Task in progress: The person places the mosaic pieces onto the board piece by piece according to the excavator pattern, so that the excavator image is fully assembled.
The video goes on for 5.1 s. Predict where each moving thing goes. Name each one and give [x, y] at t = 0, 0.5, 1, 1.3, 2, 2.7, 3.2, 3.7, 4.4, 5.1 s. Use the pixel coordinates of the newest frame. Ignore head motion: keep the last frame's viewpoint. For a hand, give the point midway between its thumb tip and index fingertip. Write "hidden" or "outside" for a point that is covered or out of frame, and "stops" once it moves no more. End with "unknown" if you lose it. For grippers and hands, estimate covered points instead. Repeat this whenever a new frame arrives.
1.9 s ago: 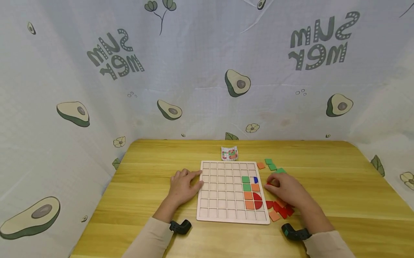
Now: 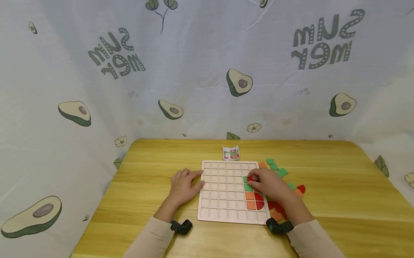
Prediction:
red quarter-circle tile: [250, 179] [245, 171] stops
orange square tile: [263, 165] [263, 165] [263, 165] [263, 165] [263, 165] [263, 166] [264, 167] [251, 167] [240, 172] [238, 172]
right hand: [256, 183] [251, 174] [254, 175] [257, 173] [288, 168] [275, 168] [275, 171] [260, 170] [251, 175] [252, 176]

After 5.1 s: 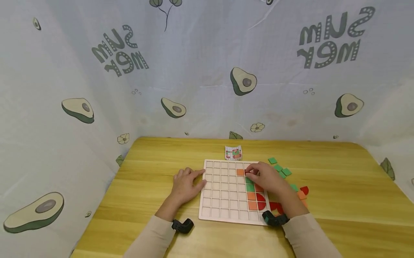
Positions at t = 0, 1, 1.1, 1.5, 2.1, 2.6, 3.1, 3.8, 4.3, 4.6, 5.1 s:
red quarter-circle tile: [305, 190] [305, 190] [304, 189] [294, 181] [283, 178] [281, 178] [277, 177] [241, 181] stops
right hand: [254, 176] [314, 186] [314, 190] [303, 184] [293, 182] [292, 182] [287, 181] [250, 183] [248, 182] [249, 181] [273, 174]

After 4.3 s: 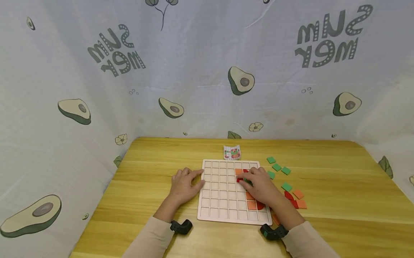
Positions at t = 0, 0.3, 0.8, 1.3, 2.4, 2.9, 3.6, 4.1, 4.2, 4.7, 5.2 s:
green square tile: [271, 175] [271, 175] [271, 175] [270, 175] [245, 186] [240, 186] stops
orange square tile: [285, 204] [285, 204] [285, 204] [285, 204] [285, 204] [285, 204] [285, 204] [284, 204] [284, 202] [280, 192] [274, 189]
right hand: [247, 182] [248, 181] [271, 173] [280, 179] [253, 189] [249, 190] [281, 194] [292, 203] [291, 201] [288, 194] [283, 193]

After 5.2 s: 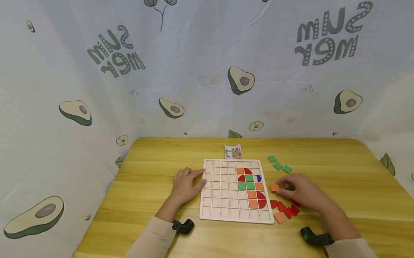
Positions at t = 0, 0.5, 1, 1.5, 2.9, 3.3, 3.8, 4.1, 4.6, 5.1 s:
orange square tile: [275, 188] [258, 192] [243, 194] stops
orange square tile: [300, 192] [300, 192] [300, 192] [300, 192] [299, 191] [295, 187] [285, 185] [280, 184] [259, 191] [247, 202]
right hand: [284, 192] [267, 196] [253, 198] [253, 198] [310, 192] [305, 189] [295, 189] [291, 188] [269, 196] [258, 206]

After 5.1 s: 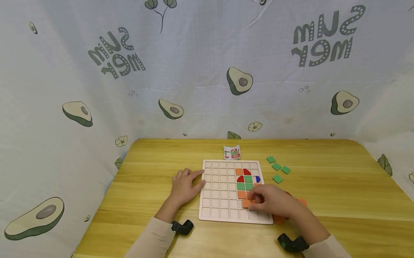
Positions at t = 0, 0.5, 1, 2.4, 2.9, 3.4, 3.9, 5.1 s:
red quarter-circle tile: [289, 194] [289, 194] [289, 194] [280, 192] [273, 189] [270, 186] [248, 178] [231, 171]
right hand: [257, 207] [254, 208] [253, 208] [292, 197] [282, 192] [279, 189] [257, 181] [240, 173]

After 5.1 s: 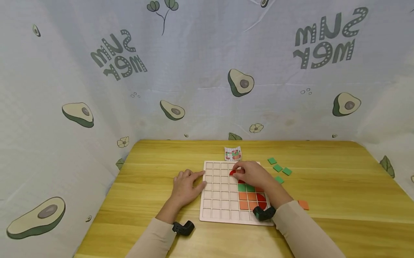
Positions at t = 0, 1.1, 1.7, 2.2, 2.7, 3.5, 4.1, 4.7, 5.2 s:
green square tile: [279, 180] [279, 180] [276, 180] [272, 178] [251, 177] [234, 179] stops
right hand: [241, 174] [284, 174] [286, 183] [282, 181] [262, 179] [244, 182] [258, 174] [287, 169] [283, 172]

